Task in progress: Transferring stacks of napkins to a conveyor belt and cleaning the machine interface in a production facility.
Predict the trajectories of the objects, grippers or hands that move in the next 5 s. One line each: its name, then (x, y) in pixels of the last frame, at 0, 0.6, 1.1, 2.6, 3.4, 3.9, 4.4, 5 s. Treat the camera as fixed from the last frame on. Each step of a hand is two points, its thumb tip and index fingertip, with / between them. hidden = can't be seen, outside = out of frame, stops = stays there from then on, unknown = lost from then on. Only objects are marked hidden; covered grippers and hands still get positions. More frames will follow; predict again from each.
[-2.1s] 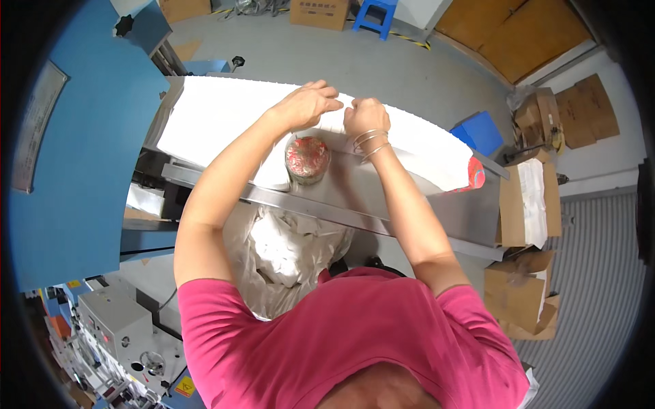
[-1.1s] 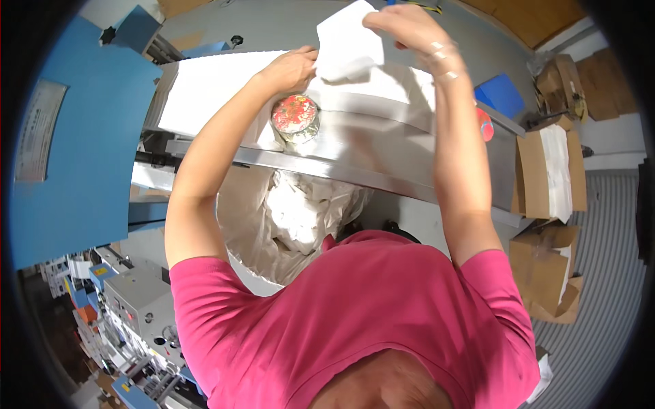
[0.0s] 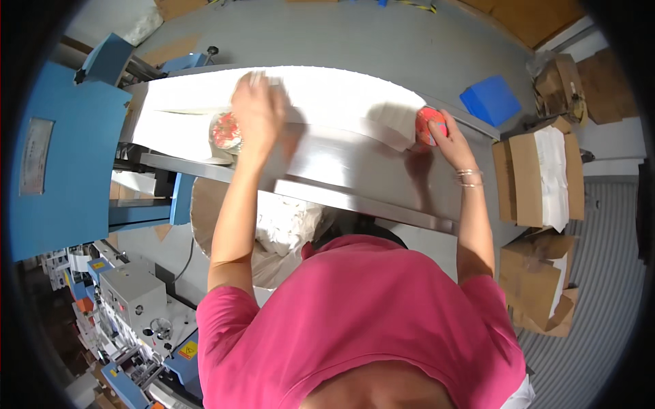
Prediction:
long row of folded white napkins: (322, 97) (307, 101) (301, 102) (312, 105) (310, 103) (317, 100) (330, 98) (375, 128)
red canister: (429, 126) (409, 187) (393, 182) stops
left hand: (275, 92)/(265, 74) (402, 120)/(402, 92) (411, 118)/(401, 87) (212, 88)/(210, 87) (209, 89)/(210, 83) (212, 76)/(200, 88) (246, 69)/(224, 80) (292, 109)/(263, 120)
right hand: (431, 123)/(442, 111) (412, 189)/(410, 169) (434, 118)/(420, 123) (391, 108)/(388, 107) (394, 108)/(392, 108) (385, 101)/(382, 105) (407, 112)/(401, 110) (465, 137)/(459, 134)

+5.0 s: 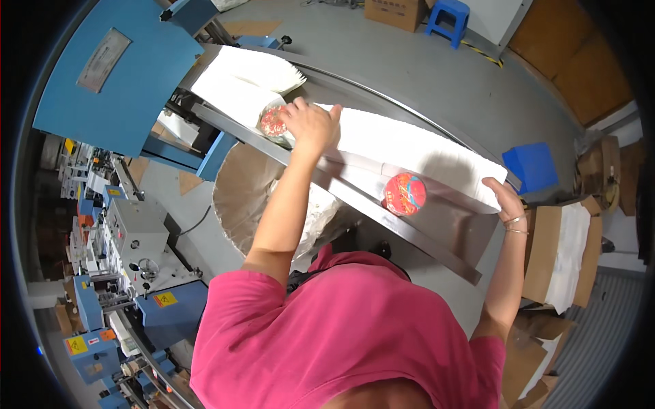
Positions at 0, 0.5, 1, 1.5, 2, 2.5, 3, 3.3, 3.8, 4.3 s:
long row of folded white napkins: (409, 153) (405, 150) (401, 153) (401, 152) (402, 151) (403, 150) (400, 146) (409, 150) (425, 161) (425, 156)
red canister: (404, 194) (416, 193) (360, 82) (326, 79) (307, 80) stops
left hand: (337, 107)/(310, 109) (424, 215)/(412, 180) (335, 60)/(351, 65) (319, 56)/(330, 65) (312, 81)/(305, 64) (294, 85)/(288, 71) (293, 82)/(284, 81) (312, 116)/(294, 114) (331, 99)/(331, 102) (379, 119)/(357, 115)
right hand: (487, 180)/(483, 178) (489, 182)/(484, 179) (490, 183)/(485, 180) (492, 185)/(487, 181) (490, 185)/(485, 179) (490, 182)/(484, 180) (489, 181)/(485, 180) (490, 183)/(487, 184) (492, 202)/(486, 201) (473, 192)/(476, 192)

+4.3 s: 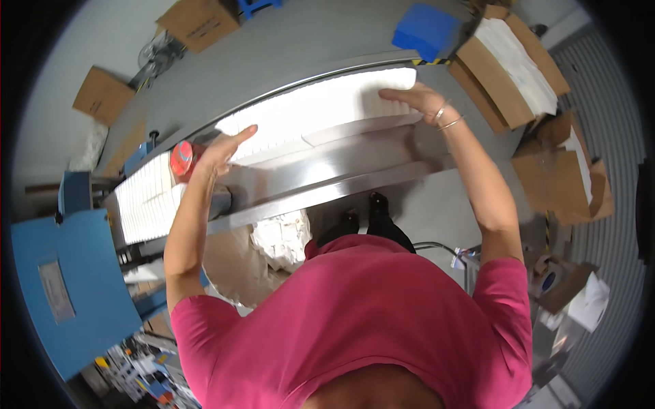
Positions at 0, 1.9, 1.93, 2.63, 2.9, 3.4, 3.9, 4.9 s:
long row of folded white napkins: (317, 112) (515, 384) (516, 382) (528, 356) (526, 359) stops
left hand: (255, 126)/(242, 138) (533, 361)/(538, 350) (535, 359)/(539, 347) (543, 333)/(540, 317) (550, 321)/(544, 313) stops
right hand: (383, 98)/(387, 94) (496, 406)/(498, 406) (499, 404)/(501, 404) (523, 376)/(524, 371) (523, 380)/(518, 378) (520, 384)/(519, 379) (521, 390)/(522, 383) (526, 387)/(523, 379)

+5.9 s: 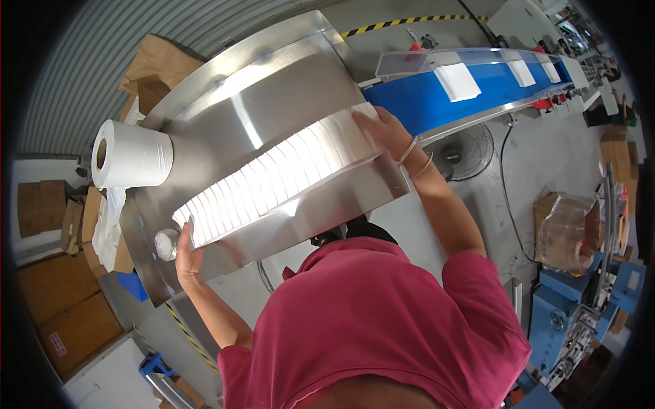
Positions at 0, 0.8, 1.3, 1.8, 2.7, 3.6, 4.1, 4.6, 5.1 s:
long row of folded white napkins: (278, 172) (274, 174) (278, 170) (283, 169) (288, 166) (286, 167) (290, 161) stops
small white napkin stack: hidden (368, 118) (431, 87) (431, 87) (431, 87) (431, 87) hidden hidden hidden
small white napkin stack: hidden hidden hidden (390, 102) (548, 74) (548, 74) (548, 74) hidden hidden
small white napkin stack: hidden hidden hidden hidden hidden (372, 119) (527, 73) stops
small white napkin stack: hidden hidden hidden hidden hidden hidden hidden (399, 97) (541, 74)
left hand: (182, 226)/(192, 216) (186, 221)/(194, 212) (191, 218)/(199, 208) (195, 216)/(203, 208) (209, 211)/(212, 200) (210, 206)/(216, 197) (215, 201)/(221, 193) (219, 200)/(224, 191) (225, 196)/(229, 187)
right hand: (356, 117)/(358, 117) (364, 127)/(367, 121) (348, 122)/(346, 119) (396, 102)/(384, 107) (363, 116)/(356, 120) (369, 122)/(369, 121) (356, 116)/(352, 121) (395, 104)/(387, 108) (372, 141)/(365, 114)

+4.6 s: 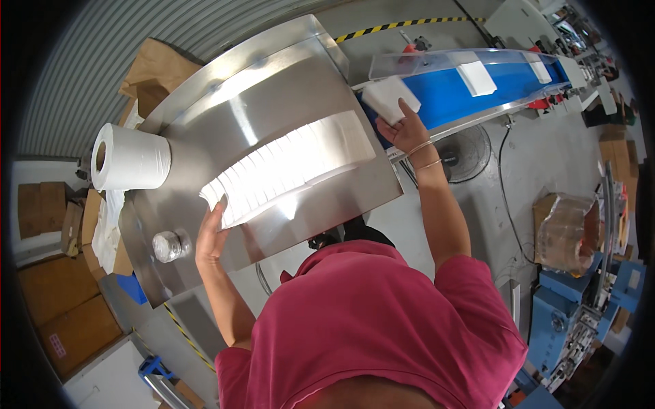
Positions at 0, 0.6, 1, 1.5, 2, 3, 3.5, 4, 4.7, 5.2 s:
long row of folded white napkins: (289, 164) (284, 166) (293, 160) (293, 161) (299, 156) (303, 154) (310, 151) stops
small white napkin stack: (390, 99) (528, 69) (528, 69) (528, 69) (528, 69) hidden hidden hidden hidden hidden
small white napkin stack: hidden (365, 118) (409, 89) (409, 89) (409, 89) (409, 89) hidden hidden hidden hidden
small white napkin stack: hidden hidden hidden (382, 114) (539, 72) (539, 72) (539, 72) (539, 72) hidden hidden
small white napkin stack: hidden hidden hidden hidden hidden (374, 112) (537, 71) stops
small white napkin stack: hidden hidden hidden hidden hidden hidden hidden (374, 109) (522, 72) (522, 72)
small white napkin stack: hidden hidden hidden hidden hidden hidden hidden hidden (373, 109) (526, 76)
left hand: (216, 203)/(221, 194) (221, 199)/(225, 191) (232, 194)/(233, 187) (237, 191)/(236, 184) (244, 184)/(244, 178) (260, 177)/(254, 171) (259, 176)/(255, 170) (262, 174)/(254, 174) (269, 171)/(256, 171) (281, 169)/(263, 171)
right hand: (389, 106)/(381, 110) (365, 143)/(358, 117) (361, 109)/(351, 121) (388, 109)/(383, 106) (353, 109)/(344, 119) (361, 117)/(373, 120) (378, 105)/(370, 113) (362, 115)/(356, 118) (358, 114)/(357, 118) (353, 116)/(350, 118)

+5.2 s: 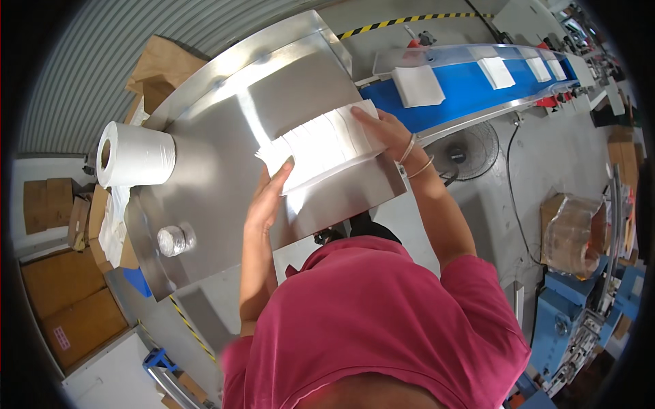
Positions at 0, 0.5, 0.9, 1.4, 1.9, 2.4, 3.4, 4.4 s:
long row of folded white napkins: (320, 145) (323, 146) (326, 143) (334, 142) (322, 146) (327, 142) (335, 141) (334, 141)
small white napkin stack: hidden (390, 105) (430, 85) (430, 85) (430, 85) (430, 85) (430, 85) hidden
small white napkin stack: hidden hidden hidden (407, 91) (558, 74) stops
small white napkin stack: hidden hidden hidden hidden (370, 112) (436, 84) stops
small white napkin stack: hidden hidden hidden hidden hidden hidden (368, 111) (438, 84)
left hand: (286, 164)/(270, 166) (290, 163)/(272, 165) (297, 160)/(279, 161) (303, 157)/(281, 163) (305, 158)/(278, 164) (313, 148)/(288, 156) (321, 146)/(295, 155) (331, 143)/(305, 151)
right hand: (359, 113)/(357, 114) (401, 104)/(394, 105) (357, 106)/(357, 114) (390, 103)/(380, 108) (364, 120)/(372, 118) (353, 112)/(354, 119) (360, 113)/(357, 122) (359, 117)/(363, 121)

